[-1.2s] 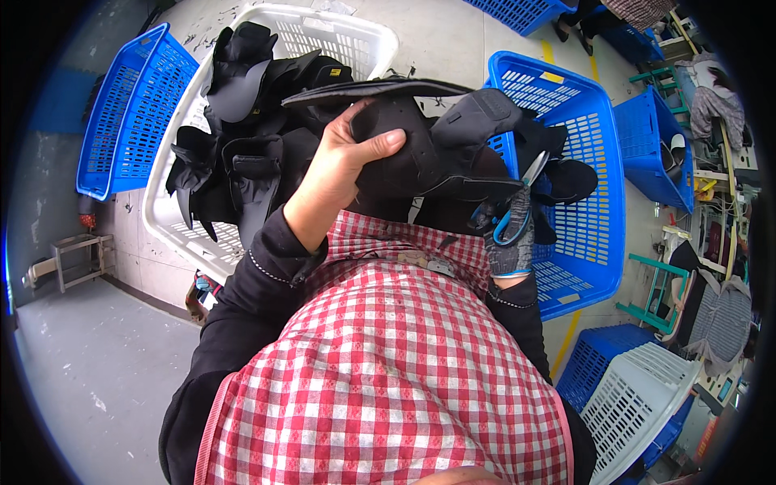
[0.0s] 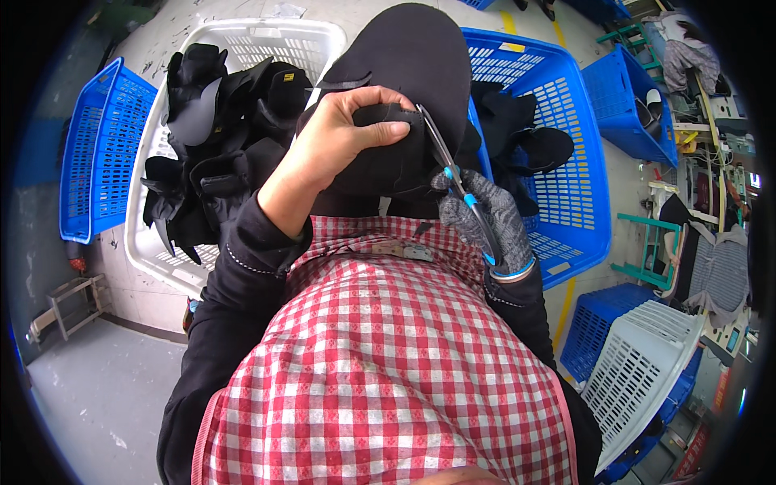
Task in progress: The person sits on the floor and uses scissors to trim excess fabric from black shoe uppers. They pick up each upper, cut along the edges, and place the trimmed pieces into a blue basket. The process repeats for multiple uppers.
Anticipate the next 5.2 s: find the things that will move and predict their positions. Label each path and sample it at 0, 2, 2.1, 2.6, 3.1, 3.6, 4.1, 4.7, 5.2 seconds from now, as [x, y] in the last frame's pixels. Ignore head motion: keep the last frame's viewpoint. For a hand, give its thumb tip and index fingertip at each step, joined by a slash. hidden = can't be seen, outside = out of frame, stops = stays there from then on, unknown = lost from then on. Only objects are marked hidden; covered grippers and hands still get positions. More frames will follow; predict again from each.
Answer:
blue-handled scissors: [457, 182] [490, 168] [490, 183] [473, 207] [456, 203] [484, 236] [472, 209] [467, 212] [554, 159]
black shoe upper: [400, 103] [417, 108] [440, 123] [421, 137] [405, 148] [403, 153] [406, 154] [405, 164] [401, 157]
left hand: [408, 132]/[410, 116] [333, 142]/[360, 118] [362, 166]/[389, 145] [451, 222]/[457, 211] [395, 206]/[421, 199] [413, 208]/[417, 201] [413, 205]/[416, 200] [410, 193]/[401, 192] [320, 144]/[315, 127]
right hand: [452, 203]/[442, 178] [490, 155]/[462, 147] [497, 156]/[466, 149] [470, 197]/[460, 180] [427, 218]/[433, 193] [486, 246]/[489, 222] [489, 213]/[484, 195] [480, 215]/[470, 193] [531, 166]/[540, 136]

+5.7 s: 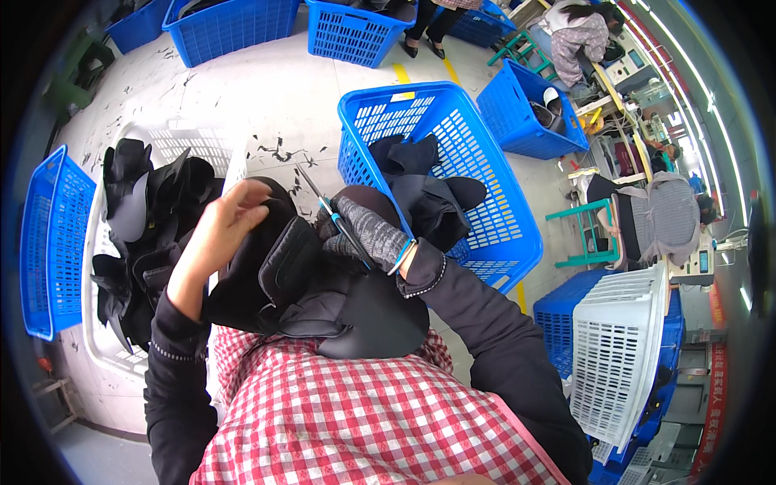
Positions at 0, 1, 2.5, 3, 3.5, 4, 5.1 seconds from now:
blue-handled scissors: [336, 218] [351, 217] [359, 207] [358, 207] [354, 207] [403, 189] [370, 272]
black shoe upper: [318, 281] [324, 293] [331, 279] [333, 282] [331, 281] [313, 280] [298, 235]
left hand: [265, 215]/[267, 199] [297, 248]/[300, 231] [306, 216]/[307, 209] [309, 218]/[311, 212] [310, 214]/[309, 205] [279, 215]/[263, 182] [303, 252]/[269, 173]
right hand: [327, 217]/[317, 217] [341, 236]/[336, 224] [386, 201]/[359, 187] [382, 196]/[351, 183] [381, 209]/[353, 190] [398, 199]/[392, 181] [359, 294]/[355, 266]

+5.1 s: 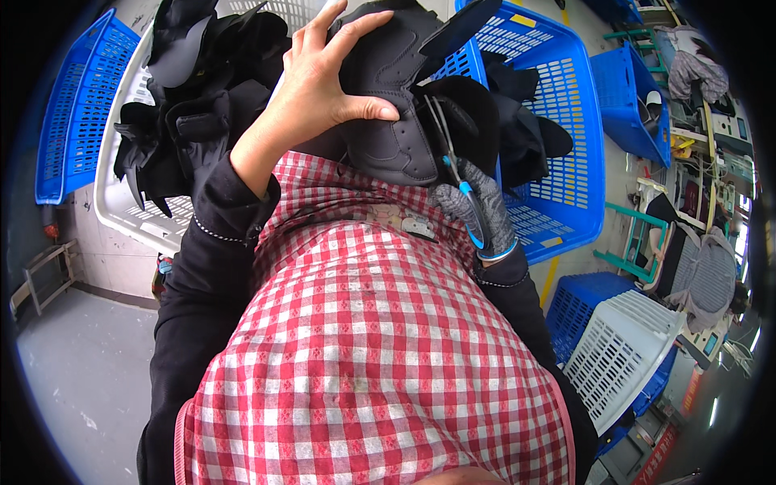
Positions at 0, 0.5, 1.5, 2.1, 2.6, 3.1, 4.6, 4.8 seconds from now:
blue-handled scissors: [455, 170] [451, 173] [454, 165] [441, 169] [463, 119] [556, 150] [459, 170] [459, 167]
black shoe upper: [394, 97] [395, 93] [392, 95] [386, 101] [384, 107] [412, 95] [382, 104] [379, 111]
left hand: [392, 119]/[383, 16] [397, 120]/[388, 16] [396, 124]/[393, 19] [386, 77]/[386, 24] [415, 67]/[433, 43] [346, 99]/[404, 58] [324, 97]/[346, 69] [324, 101]/[349, 76]
right hand: [435, 190]/[438, 157] [429, 192]/[427, 160] [443, 181]/[441, 146] [435, 187]/[433, 158] [449, 148]/[457, 109] [525, 140]/[528, 117] [468, 154]/[443, 171] [466, 163]/[443, 172]

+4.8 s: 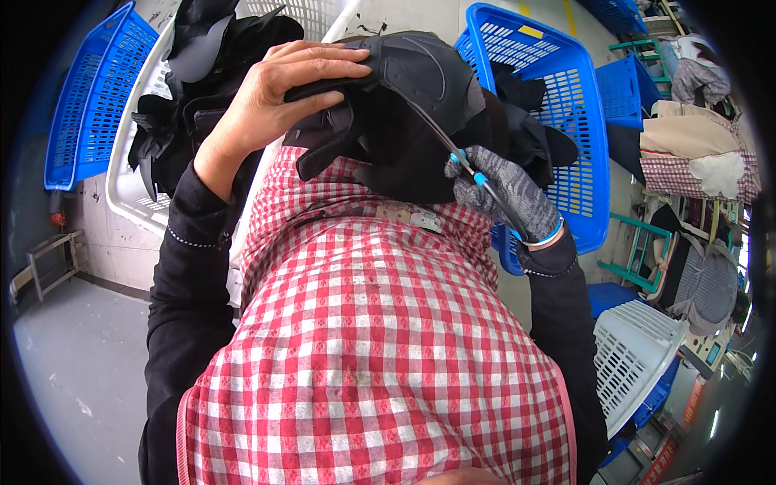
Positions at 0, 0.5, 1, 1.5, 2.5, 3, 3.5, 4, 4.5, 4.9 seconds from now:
blue-handled scissors: [464, 166] [464, 173] [461, 170] [460, 171] [454, 168] [447, 169] [452, 171] [446, 167] [460, 167] [468, 117]
black shoe upper: [390, 109] [391, 117] [393, 114] [398, 115] [398, 115] [390, 116] [392, 117] [390, 117] [391, 111] [385, 91]
left hand: [340, 99]/[364, 76] [339, 106]/[361, 84] [334, 108]/[357, 84] [343, 117]/[369, 93] [354, 122]/[379, 97] [341, 131]/[364, 102] [343, 128]/[365, 100] [340, 123]/[361, 100] [347, 106]/[364, 84] [372, 171]/[388, 121]
right hand: [472, 161]/[450, 171] [476, 154]/[447, 168] [471, 167]/[447, 172] [467, 166]/[445, 166] [448, 191]/[444, 161] [451, 175]/[431, 175] [454, 168]/[441, 171] [450, 172]/[432, 172] [466, 169]/[441, 157] [415, 127]/[441, 101]

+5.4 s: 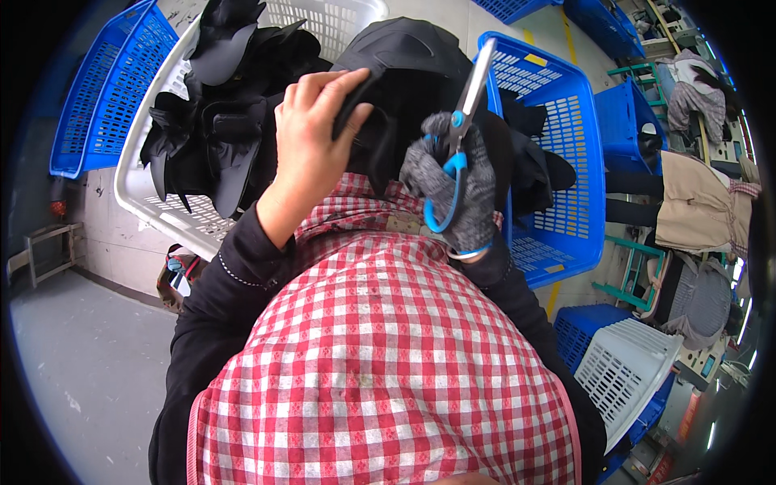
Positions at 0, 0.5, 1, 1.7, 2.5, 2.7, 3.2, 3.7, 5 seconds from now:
blue-handled scissors: [458, 136] [503, 137] [453, 88] [512, 158] [451, 160] [450, 163] [444, 171] [445, 173] [486, 176]
black shoe upper: [398, 91] [421, 96] [376, 110] [422, 120] [415, 103] [418, 109] [423, 113] [429, 111] [439, 121]
left hand: [366, 110]/[365, 74] [386, 140]/[390, 92] [420, 74]/[411, 21] [380, 114]/[336, 70] [410, 101]/[410, 93] [417, 112]/[420, 105] [419, 115]/[423, 113] [420, 120]/[425, 119] [429, 137]/[425, 135]
right hand: [423, 155]/[428, 124] [478, 136]/[480, 118] [418, 111]/[430, 74] [481, 165]/[481, 140] [473, 163]/[443, 154] [449, 169]/[429, 161] [445, 177]/[425, 170] [434, 185]/[424, 170] [480, 198]/[469, 174]

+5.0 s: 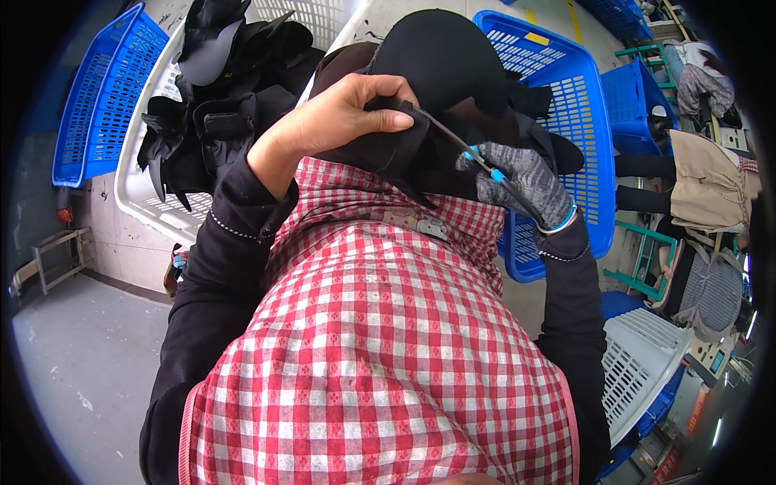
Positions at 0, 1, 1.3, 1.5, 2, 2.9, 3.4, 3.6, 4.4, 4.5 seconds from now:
blue-handled scissors: [480, 162] [489, 165] [491, 163] [491, 161] [490, 150] [472, 145] [521, 131] [547, 107] [515, 162] [539, 158]
black shoe upper: [424, 107] [428, 105] [429, 104] [427, 102] [429, 107] [425, 106] [399, 94] [346, 108] [398, 146] [444, 137]
left hand: [414, 124]/[411, 122] [415, 122]/[416, 109] [412, 127]/[413, 112] [410, 125]/[408, 114] [409, 130]/[402, 128] [407, 129]/[391, 129] [367, 94]/[376, 78] [236, 31]/[257, 10] [348, 72]/[356, 58] [288, 45]/[296, 33]
right hand: [473, 187]/[463, 161] [485, 191]/[475, 159] [486, 191]/[476, 157] [486, 189]/[479, 153] [486, 184]/[484, 135] [462, 180]/[468, 132] [515, 141]/[499, 124] [554, 94]/[521, 88] [487, 157]/[472, 122] [510, 147]/[507, 123]

